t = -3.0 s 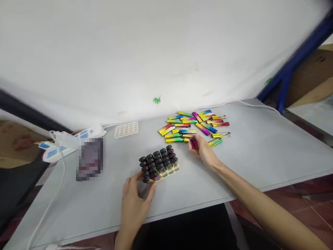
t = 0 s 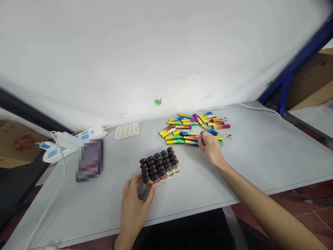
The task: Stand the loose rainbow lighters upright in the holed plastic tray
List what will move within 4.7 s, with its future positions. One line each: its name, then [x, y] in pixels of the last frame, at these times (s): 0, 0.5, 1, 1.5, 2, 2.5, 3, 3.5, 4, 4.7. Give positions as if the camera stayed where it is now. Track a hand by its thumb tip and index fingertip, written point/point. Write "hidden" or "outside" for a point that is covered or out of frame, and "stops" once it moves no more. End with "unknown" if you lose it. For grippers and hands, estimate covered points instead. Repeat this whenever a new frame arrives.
magenta-yellow lighter: [203, 138] [201, 140] [200, 142] [192, 159] [173, 171] [170, 171] stops
magenta-yellow lighter: [198, 119] [198, 119] [198, 119] [198, 119] [198, 119] [198, 119] [198, 120] [197, 116] [198, 124] [190, 143]

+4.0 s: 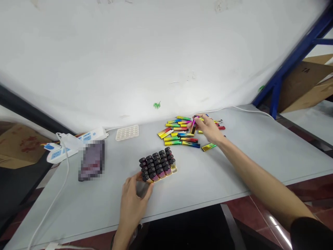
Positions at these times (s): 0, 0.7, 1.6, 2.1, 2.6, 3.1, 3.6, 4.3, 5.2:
holed plastic tray of magenta lighters: [159, 169] [159, 169] [159, 169] [159, 169] [159, 169] [159, 169] [159, 169] [160, 169] [143, 169]
magenta-yellow lighter: [161, 173] [161, 173] [161, 173] [161, 173] [161, 173] [161, 173] [161, 173] [161, 173] [143, 173]
magenta-yellow lighter: [168, 170] [168, 170] [168, 170] [168, 170] [168, 170] [168, 170] [168, 170] [168, 170] [150, 169]
magenta-yellow lighter: [194, 125] [186, 143] [192, 144] [191, 144] [182, 158] [175, 164] [175, 165] [174, 167] [156, 166]
left hand: [150, 182]/[142, 173] [150, 182]/[141, 174] [150, 182]/[142, 174] [150, 181]/[142, 174] [150, 182]/[142, 173] [150, 182]/[142, 173] [151, 182]/[141, 174] [153, 182]/[136, 160] [136, 181]/[125, 158]
right hand: [195, 117]/[193, 119] [186, 137]/[180, 145] [189, 135]/[194, 150] [189, 135]/[190, 150] [179, 160]/[180, 159] [176, 172]/[177, 163] [175, 171]/[177, 163] [178, 155]/[181, 156] [141, 137]/[142, 136]

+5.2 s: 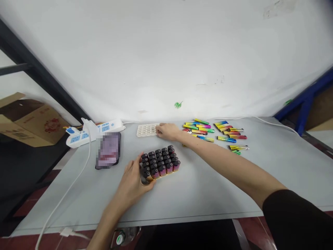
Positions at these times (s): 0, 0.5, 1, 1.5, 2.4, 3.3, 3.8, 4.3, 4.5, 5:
holed plastic tray of magenta lighters: [160, 166] [148, 141] [147, 134] [146, 125] stops
white holed plastic tray: [148, 130] [189, 127] [184, 162] [184, 160] [198, 161] [198, 161] [198, 161] [206, 164] [205, 161] [205, 161]
magenta-yellow lighter: [162, 170] [150, 143] [148, 135] [147, 127] stops
magenta-yellow lighter: [170, 167] [155, 142] [153, 134] [151, 126] stops
magenta-yellow lighter: [176, 165] [160, 140] [158, 133] [155, 124] stops
red-yellow lighter: [212, 142] [212, 142] [212, 142] [212, 142] [229, 132] [233, 137] [231, 137] [198, 149] [196, 149] [190, 148]
left hand: [152, 178]/[144, 152] [145, 151]/[138, 134] unknown
right hand: [159, 134]/[159, 133] [202, 139]/[203, 140] [197, 163]/[199, 161] [215, 141]/[220, 144] [224, 130]/[221, 135] [231, 128]/[232, 144] [231, 128]/[225, 142] [193, 154]/[195, 150] [191, 154]/[193, 149] [208, 148]/[211, 147]

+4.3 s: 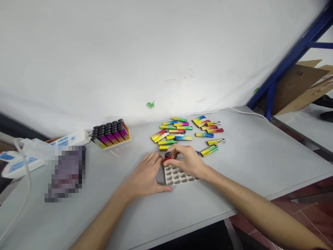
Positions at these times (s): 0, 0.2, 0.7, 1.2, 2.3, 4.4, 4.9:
white holed plastic tray: [180, 172] [177, 170] [177, 170] [174, 167] [175, 174] [173, 180] [173, 180]
red-yellow lighter: [168, 158] [168, 157] [160, 157] [160, 157] [158, 166] [157, 167] [159, 171]
blue-yellow lighter: [189, 150] [189, 150] [189, 150] [187, 154] [190, 149] [195, 148] [168, 165]
left hand: [173, 192]/[165, 169] [174, 192]/[165, 169] [168, 187]/[160, 166] [165, 183]/[161, 161] [161, 168]/[163, 169] [163, 170]/[162, 170] [166, 174]/[162, 174]
right hand: [164, 163]/[169, 157] [164, 163]/[168, 156] [184, 150]/[188, 149] [194, 156]/[193, 153] [189, 142]/[180, 148] [194, 139]/[196, 158] [168, 164]/[170, 158]

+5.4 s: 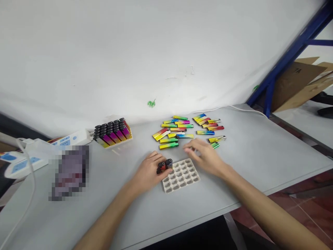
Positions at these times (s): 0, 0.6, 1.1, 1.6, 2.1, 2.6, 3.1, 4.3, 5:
green-yellow lighter: [214, 145] [206, 140] [190, 138] [189, 146] [196, 148] [196, 147] [184, 145] [176, 165] [169, 163]
left hand: [171, 169]/[164, 171] [171, 169]/[165, 168] [171, 168]/[168, 167] [170, 167]/[168, 167] [170, 167]/[168, 167] [170, 168]/[168, 167] [170, 169]/[169, 168] [177, 170]/[171, 169] [171, 168]/[165, 168]
right hand: [186, 150]/[183, 150] [205, 143]/[205, 140] [189, 131]/[186, 141] [187, 141]/[188, 145] [192, 139]/[198, 155] [192, 138]/[198, 154] [184, 145]/[183, 147] [175, 171]/[176, 163] [180, 150]/[181, 147]

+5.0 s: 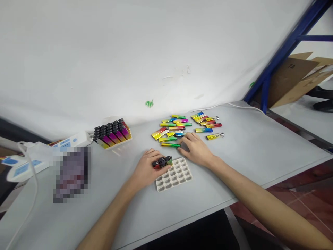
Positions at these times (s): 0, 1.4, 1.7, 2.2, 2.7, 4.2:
green-yellow lighter: [171, 144] [192, 145] [192, 145] [186, 143] [177, 157] [176, 159]
blue-yellow lighter: [183, 134] [183, 134] [183, 134] [183, 134] [183, 134] [193, 136]
right hand: [179, 148]/[180, 146] [190, 136]/[195, 151] [189, 135]/[195, 151] [186, 140]/[184, 147] [175, 160]/[177, 154] [193, 138]/[187, 135]

